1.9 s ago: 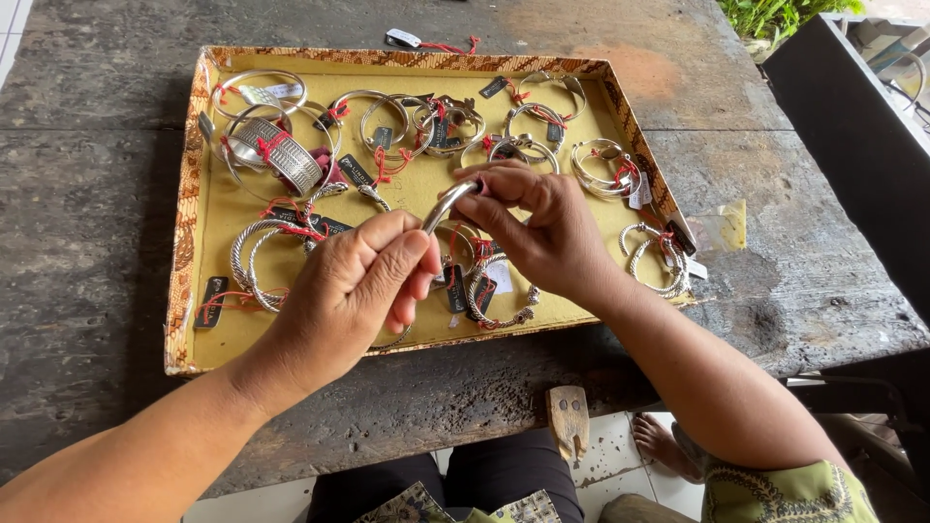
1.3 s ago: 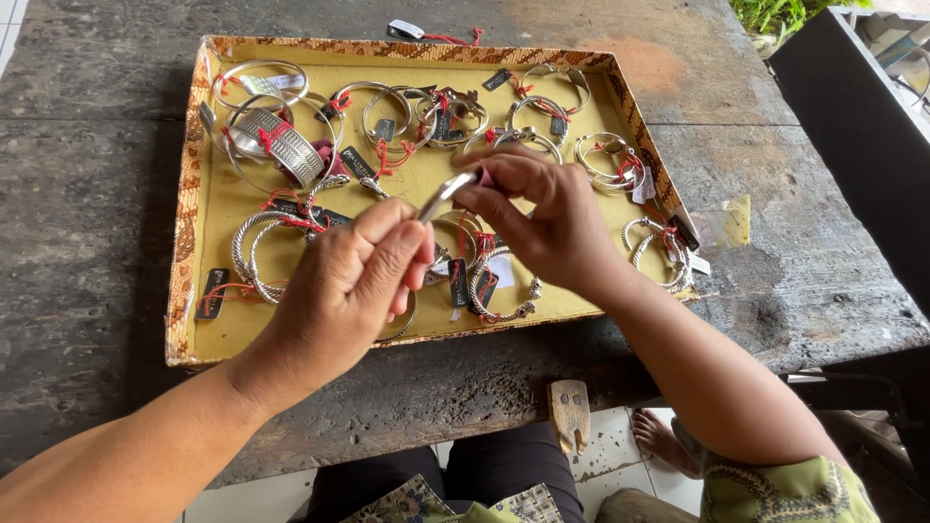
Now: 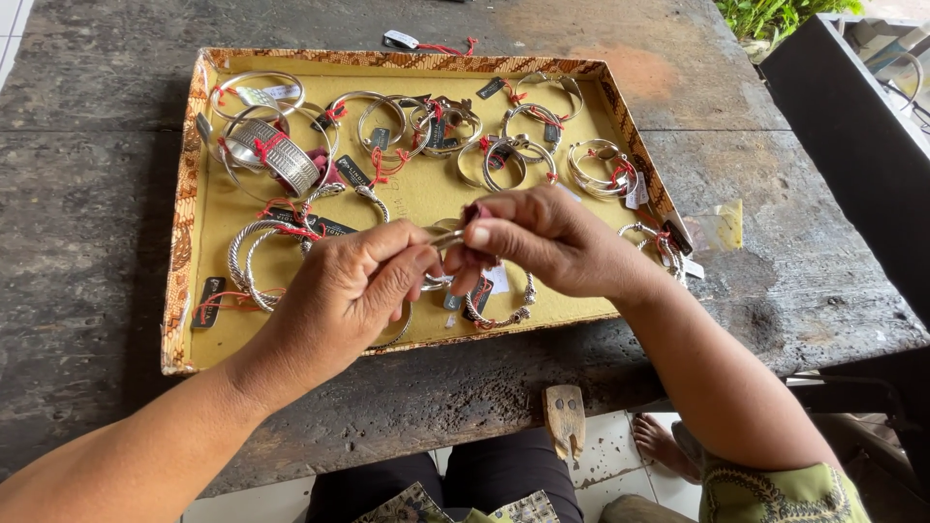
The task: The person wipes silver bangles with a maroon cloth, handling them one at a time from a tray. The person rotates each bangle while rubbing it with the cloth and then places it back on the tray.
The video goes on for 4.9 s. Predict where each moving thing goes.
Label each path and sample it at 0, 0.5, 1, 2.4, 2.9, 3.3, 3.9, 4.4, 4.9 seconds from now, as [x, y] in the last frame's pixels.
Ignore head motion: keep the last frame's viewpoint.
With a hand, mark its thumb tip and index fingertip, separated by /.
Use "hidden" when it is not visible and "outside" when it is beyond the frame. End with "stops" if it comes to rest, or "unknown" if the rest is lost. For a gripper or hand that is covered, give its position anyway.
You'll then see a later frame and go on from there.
smooth silver bangle with red string and tag: [448, 240] [453, 231] [478, 249] hidden [455, 244] [470, 242] [470, 231] [469, 222] [451, 217]
maroon polishing cloth: [474, 221] [476, 196] hidden hidden hidden hidden hidden hidden [479, 176]
left hand: [429, 254]/[423, 283] [428, 256]/[437, 275] [450, 280]/[455, 299] [454, 258]/[442, 288] [444, 249]/[452, 262] [456, 272]/[470, 275] [457, 266]/[475, 269] [430, 244]/[450, 266] [417, 225]/[436, 251]
right hand: [470, 234]/[453, 269] [484, 209]/[470, 274] [503, 182]/[447, 205] [441, 225]/[440, 240] [461, 210]/[455, 234] [479, 175]/[467, 222] [431, 238]/[442, 236] [542, 112]/[514, 168] [473, 194]/[467, 227]

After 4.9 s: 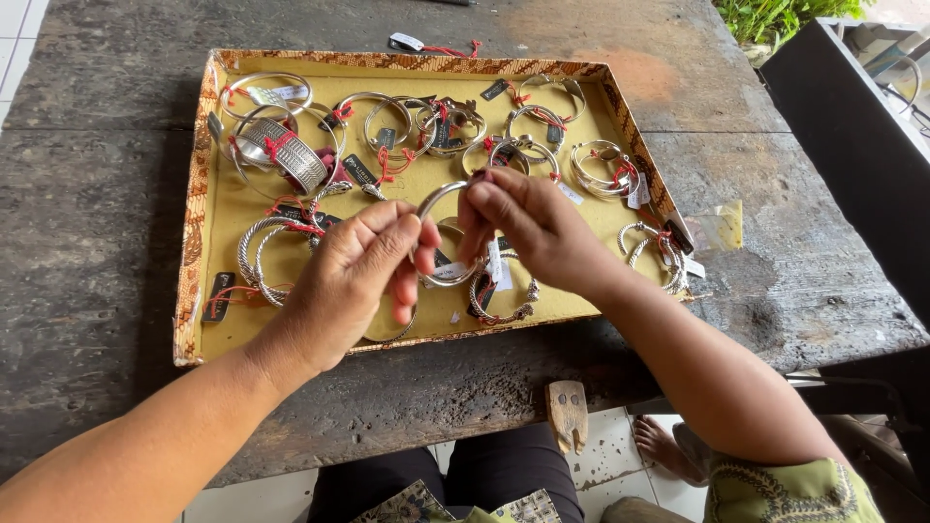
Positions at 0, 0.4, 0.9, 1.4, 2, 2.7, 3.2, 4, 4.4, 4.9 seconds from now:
smooth silver bangle with red string and tag: [453, 218] [430, 190] [433, 201] [453, 218] [444, 230] [447, 235] [429, 189] [416, 194] [420, 195] [391, 165]
maroon polishing cloth: [481, 177] [482, 187] [487, 178] [492, 169] hidden hidden hidden [476, 193] [462, 206] [474, 202]
left hand: [420, 225]/[438, 251] [377, 184]/[415, 196] [393, 194]/[419, 219] [420, 222]/[442, 240] [444, 248]/[440, 274] [435, 252]/[436, 275] [400, 220]/[422, 230] [436, 234]/[425, 215] [430, 228]/[428, 225] [394, 200]/[391, 208]
right hand: [475, 195]/[469, 227] [476, 197]/[462, 148] [451, 238]/[451, 215] [481, 187]/[465, 189] [452, 217]/[438, 198] [463, 219]/[429, 210] [476, 193]/[453, 188] [455, 212]/[467, 219] [476, 185]/[450, 182] [486, 204]/[478, 195]

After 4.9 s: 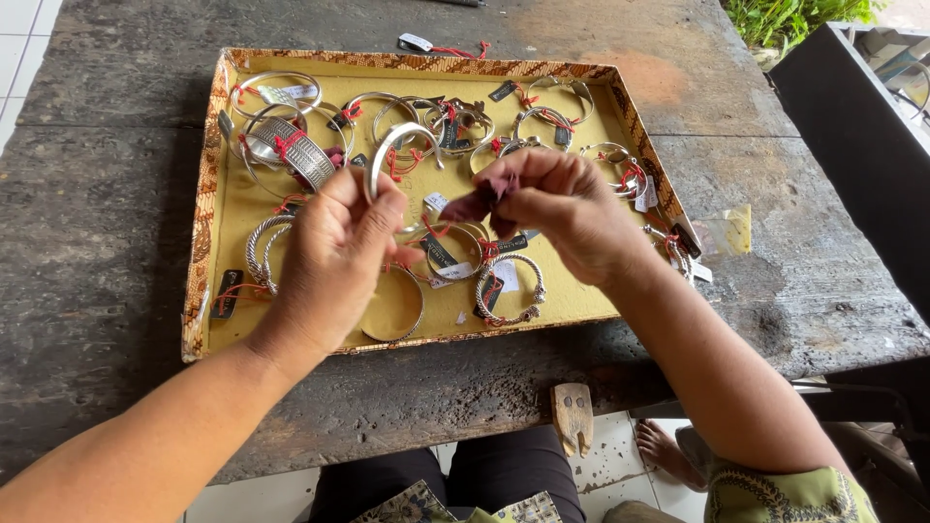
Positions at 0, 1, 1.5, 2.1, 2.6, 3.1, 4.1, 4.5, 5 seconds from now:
smooth silver bangle with red string and tag: [401, 163] [430, 190] [435, 212] [455, 216] [477, 220] [485, 261] [459, 239] [473, 236] [462, 264]
maroon polishing cloth: [482, 200] [484, 159] [454, 199] [458, 175] [502, 232] [521, 283] [494, 248] [513, 237] [475, 292]
left hand: [403, 197]/[400, 205] [413, 207]/[439, 231] [429, 223]/[436, 266] [443, 230]/[462, 277] [438, 239]/[449, 277] [459, 271]/[453, 312] [437, 256]/[451, 274] [429, 241]/[447, 276] [460, 276]/[457, 302]
right hand: [494, 202]/[486, 194] [521, 151]/[505, 149] [449, 206]/[449, 174] [471, 194]/[450, 178] [510, 230]/[492, 231] [524, 271]/[501, 277] [490, 237]/[485, 255] [521, 227]/[507, 251] [477, 306]/[474, 305]

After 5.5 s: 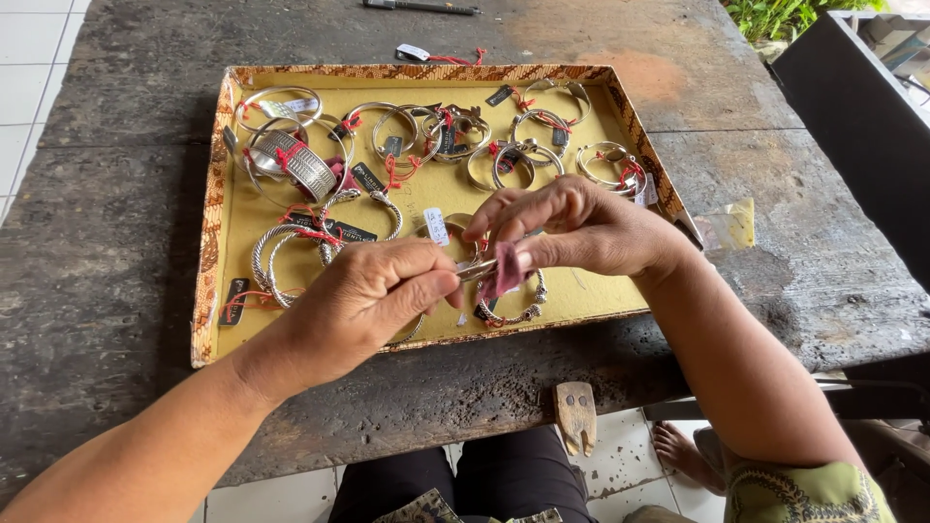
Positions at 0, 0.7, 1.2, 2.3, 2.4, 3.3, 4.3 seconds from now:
smooth silver bangle with red string and tag: [477, 269] [487, 277] [497, 284] [457, 235] [458, 252] [449, 260] [467, 239]
maroon polishing cloth: [504, 272] [515, 274] [538, 282] [469, 211] [465, 214] [434, 236] [438, 224]
left hand: [451, 268]/[451, 306] [463, 283]/[463, 317] [459, 290]/[462, 328] [438, 248]/[463, 289] [450, 261]/[462, 309] [462, 267]/[465, 221] [459, 258]/[464, 220]
right hand: [506, 263]/[502, 279] [516, 267]/[514, 286] [536, 273]/[533, 299] [471, 213]/[459, 194] [452, 237]/[441, 205] [441, 240]/[420, 220] [437, 229]/[414, 210]

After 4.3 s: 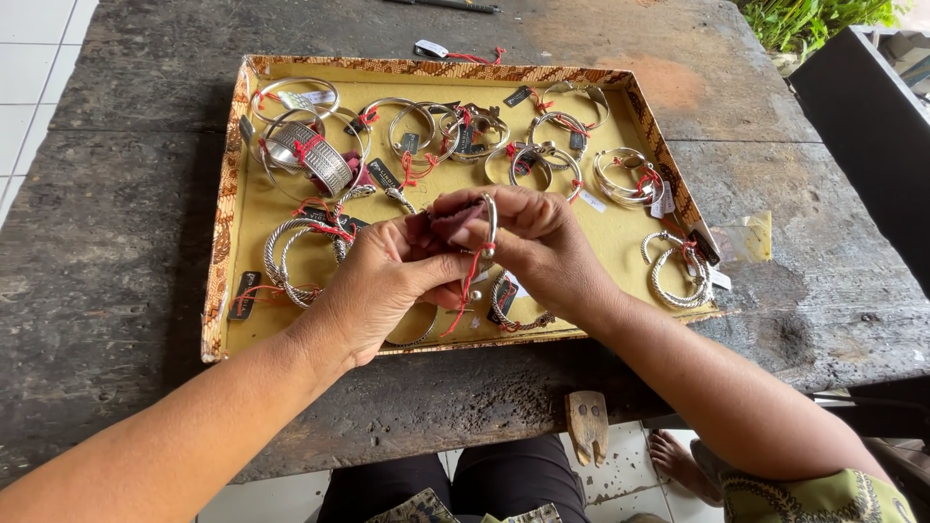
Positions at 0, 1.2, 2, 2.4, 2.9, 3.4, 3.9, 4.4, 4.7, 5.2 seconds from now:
smooth silver bangle with red string and tag: [485, 240] [493, 227] [472, 229] [472, 226] [470, 249] [497, 221] [489, 227] [478, 247] [482, 225] [481, 224]
maroon polishing cloth: [458, 224] [460, 216] [474, 174] [490, 219] [496, 198] [502, 177] [489, 181] [485, 213] [539, 196] [580, 168]
left hand: [475, 259]/[482, 220] [473, 249]/[478, 226] [444, 227]/[435, 217] [470, 253]/[475, 246] [476, 263]/[459, 295] [476, 265]/[490, 266] [470, 263]/[471, 276] [481, 268]/[487, 287] [454, 242]/[469, 254] [450, 246]/[467, 258]
right hand: [457, 229]/[434, 209] [469, 219]/[451, 225] [503, 187]/[487, 157] [481, 222]/[485, 195] [468, 230]/[454, 206] [512, 185]/[486, 180] [494, 205]/[479, 193] [487, 232]/[474, 220] [536, 201]/[510, 214] [608, 159]/[517, 131]

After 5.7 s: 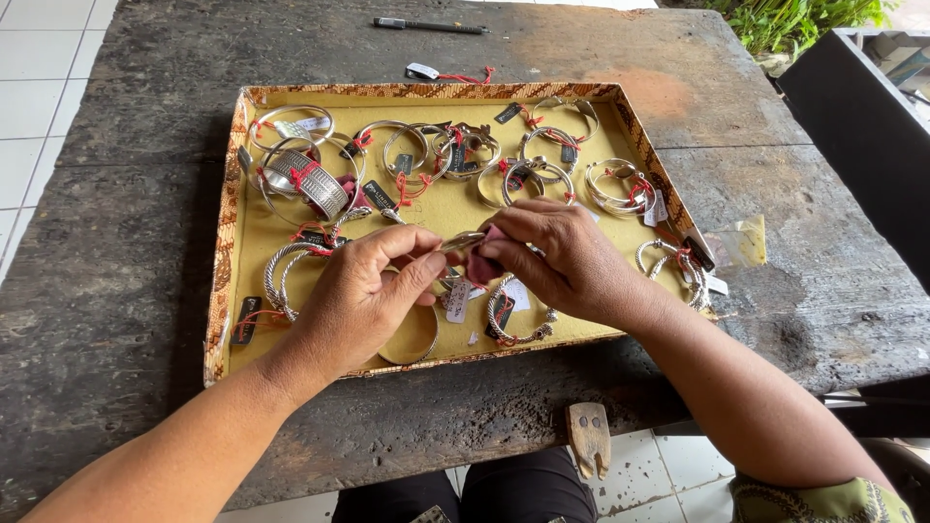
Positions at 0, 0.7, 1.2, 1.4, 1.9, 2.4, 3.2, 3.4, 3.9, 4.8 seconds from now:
smooth silver bangle with red string and tag: [461, 244] [467, 258] [471, 270] [473, 274] [469, 272] [466, 270] [458, 250] [428, 228] [410, 217] [453, 284]
maroon polishing cloth: [487, 257] [480, 277] [483, 306] [508, 285] [492, 307] [494, 270] [495, 263] [474, 265] [450, 256] [440, 338]
left hand: [444, 254]/[457, 261] [454, 261]/[465, 256] [464, 294]/[465, 302] [473, 285]/[481, 290] [476, 310]/[487, 314] [463, 276]/[475, 283] [434, 251]/[450, 238] [393, 224]/[417, 163] [361, 167]/[425, 170] [416, 288]/[455, 268]
right hand: [482, 245]/[483, 262] [471, 262]/[485, 306] [462, 285]/[483, 327] [489, 268]/[509, 311] [467, 300]/[483, 329] [475, 275]/[472, 269] [485, 265]/[476, 264] [475, 264]/[444, 242] [442, 248]/[427, 243] [427, 332]/[431, 326]

